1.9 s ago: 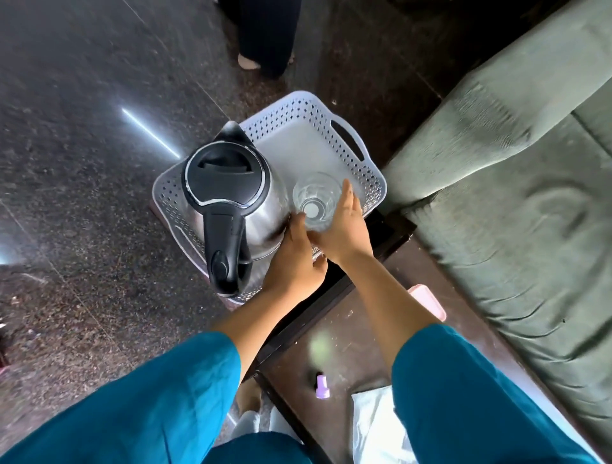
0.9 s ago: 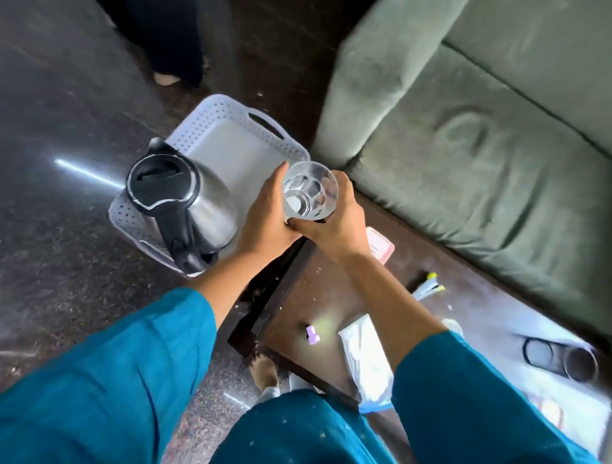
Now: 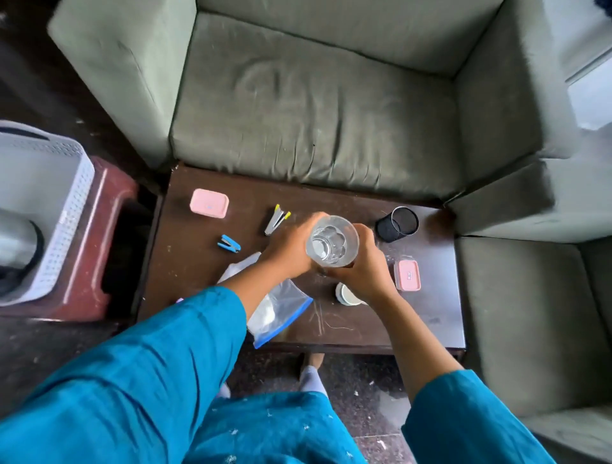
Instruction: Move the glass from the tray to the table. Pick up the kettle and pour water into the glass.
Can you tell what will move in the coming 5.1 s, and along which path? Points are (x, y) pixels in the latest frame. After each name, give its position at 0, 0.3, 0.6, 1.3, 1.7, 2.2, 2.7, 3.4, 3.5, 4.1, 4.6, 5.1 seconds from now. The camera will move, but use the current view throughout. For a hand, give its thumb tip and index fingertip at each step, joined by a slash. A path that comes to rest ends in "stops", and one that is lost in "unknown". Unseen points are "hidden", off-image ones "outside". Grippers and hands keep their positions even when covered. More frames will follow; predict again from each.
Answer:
clear drinking glass: (332, 242) (363, 242) (366, 248) (360, 250) stops
steel kettle with black lid and handle: (14, 247) (14, 247) (14, 247) (14, 247) (14, 247) (14, 247) (14, 247) (14, 247) (14, 247) outside outside (318, 224)
left hand: (324, 257)/(330, 219) (352, 253)/(356, 221) (358, 259)/(361, 231) (346, 261)/(354, 237) (349, 261)/(349, 233) (346, 264)/(345, 246) (221, 270)/(214, 248) outside outside outside (29, 272)/(6, 251) (311, 271)/(287, 269)
right hand: (314, 270)/(342, 230) (352, 261)/(371, 229) (357, 263)/(370, 236) (358, 264)/(366, 239) (360, 266)/(381, 232) (359, 269)/(377, 236) (235, 269)/(252, 226) outside outside outside outside/(3, 250) (343, 294)/(362, 290)

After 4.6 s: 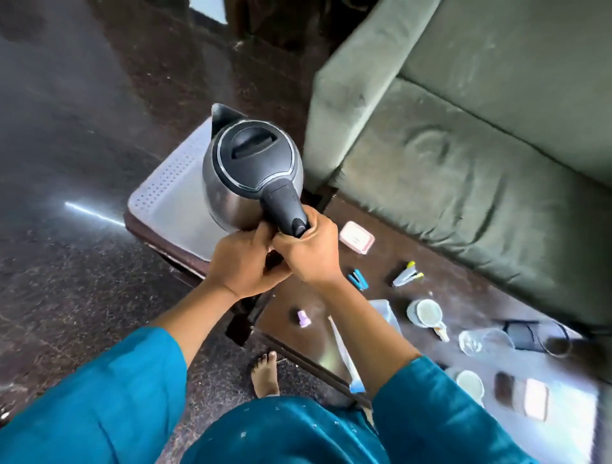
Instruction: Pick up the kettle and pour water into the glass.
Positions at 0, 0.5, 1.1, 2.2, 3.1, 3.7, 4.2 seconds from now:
steel kettle with black lid and handle: (253, 174) (520, 322) (580, 446) (567, 423) (556, 411) (555, 417) (557, 425)
left hand: (293, 259)/(272, 233) (506, 363)/(476, 346) (504, 393)/(506, 377) (490, 364)/(493, 324) (504, 362)/(494, 325) (507, 361)/(494, 326) (499, 360)/(494, 325)
right hand: (277, 240)/(285, 236) (544, 406)/(567, 412) outside outside (569, 421)/(592, 434) (571, 416)/(589, 427) (574, 420)/(585, 429)

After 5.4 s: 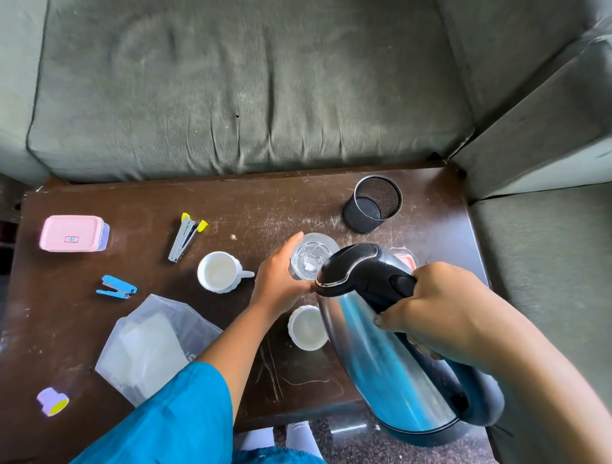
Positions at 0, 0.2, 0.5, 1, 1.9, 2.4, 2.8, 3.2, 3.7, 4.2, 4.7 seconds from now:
steel kettle with black lid and handle: (387, 335) (388, 334) (387, 333) (387, 336) (388, 335) (390, 336) (391, 337) (388, 333) (381, 323) (397, 325) (423, 311)
left hand: (323, 278)/(303, 232) (324, 279)/(303, 232) (326, 278)/(302, 232) (324, 277)/(302, 233) (325, 279)/(300, 234) (327, 283)/(301, 235) (326, 283)/(300, 235) (325, 283)/(300, 234) (326, 283)/(298, 233) (344, 285)/(301, 240) (437, 445)/(382, 243)
right hand: (378, 322)/(405, 304) (376, 321)/(404, 302) (376, 321)/(406, 302) (374, 322)/(406, 303) (373, 321)/(405, 306) (375, 319)/(406, 312) (375, 325)/(406, 315) (377, 332)/(410, 327) (401, 372)/(432, 356) (450, 414)/(458, 378) outside/(592, 461)

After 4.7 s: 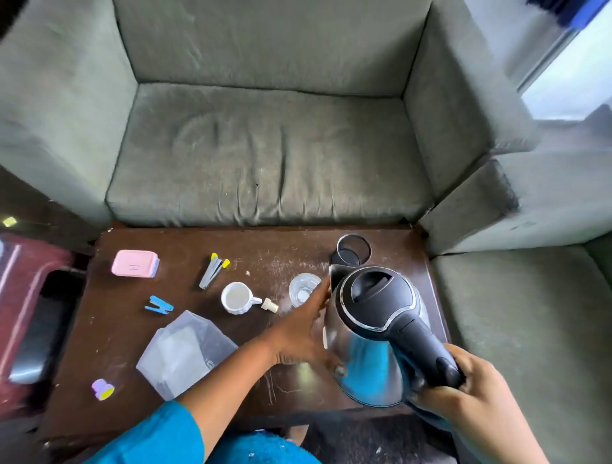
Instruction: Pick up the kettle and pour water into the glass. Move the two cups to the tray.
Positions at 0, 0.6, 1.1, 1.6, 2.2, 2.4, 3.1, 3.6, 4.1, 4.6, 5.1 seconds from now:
steel kettle with black lid and handle: (377, 328) (176, 277) outside outside outside outside outside stops
left hand: (354, 371)/(342, 276) (93, 368)/(61, 234) outside outside outside outside outside (144, 367)/(148, 331) (238, 395)/(242, 367) (254, 350)/(260, 332) (247, 329)/(252, 300)
right hand: (407, 401)/(414, 369) (163, 369)/(196, 335) outside outside outside outside outside/(0, 278) (131, 383)/(186, 328) (245, 385)/(264, 358) (284, 353)/(303, 326) (295, 353)/(308, 316)

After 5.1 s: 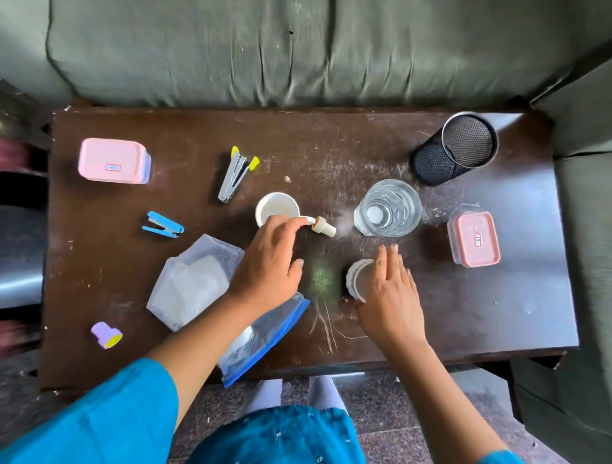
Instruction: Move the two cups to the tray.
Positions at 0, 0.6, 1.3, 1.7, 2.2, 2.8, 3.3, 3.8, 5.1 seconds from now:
white cup: (277, 210) (284, 217) (264, 222) (252, 217) (252, 217) (193, 192) outside outside outside
white cup: (362, 279) (363, 280) (302, 257) (277, 251) (286, 247) (243, 211) outside outside outside
left hand: (299, 263)/(306, 221) (289, 238)/(284, 186) (274, 245)/(253, 207) (249, 240)/(239, 190) (260, 240)/(250, 193) (215, 221)/(198, 169) outside outside outside
right hand: (366, 294)/(385, 245) (365, 301)/(364, 254) (310, 273)/(303, 237) (281, 256)/(272, 232) (251, 270)/(306, 240) (208, 233)/(263, 192) outside outside outside

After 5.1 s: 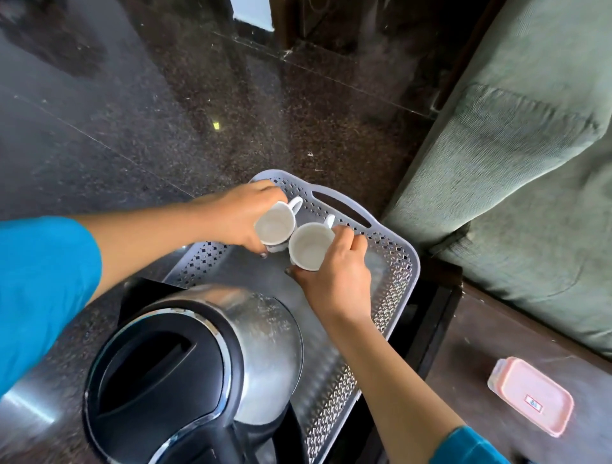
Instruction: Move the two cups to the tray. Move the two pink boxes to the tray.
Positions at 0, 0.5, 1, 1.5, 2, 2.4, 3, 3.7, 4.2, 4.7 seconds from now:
white cup: (274, 225) (279, 221) (323, 258) (409, 330) hidden hidden hidden hidden hidden hidden
white cup: (312, 246) (310, 244) (325, 250) (325, 250) hidden hidden hidden hidden hidden hidden
small clear box with pink lid: outside outside outside outside outside outside outside outside (508, 441) (506, 435)
left hand: (264, 259)/(278, 215) (266, 256)/(271, 204) (339, 296)/(350, 203) outside outside outside outside outside (488, 458)/(495, 393) (483, 453)/(488, 373)
right hand: (284, 269)/(327, 238) (289, 269)/(326, 229) (305, 277)/(372, 218) outside outside outside outside outside outside/(527, 413) (520, 396)/(541, 359)

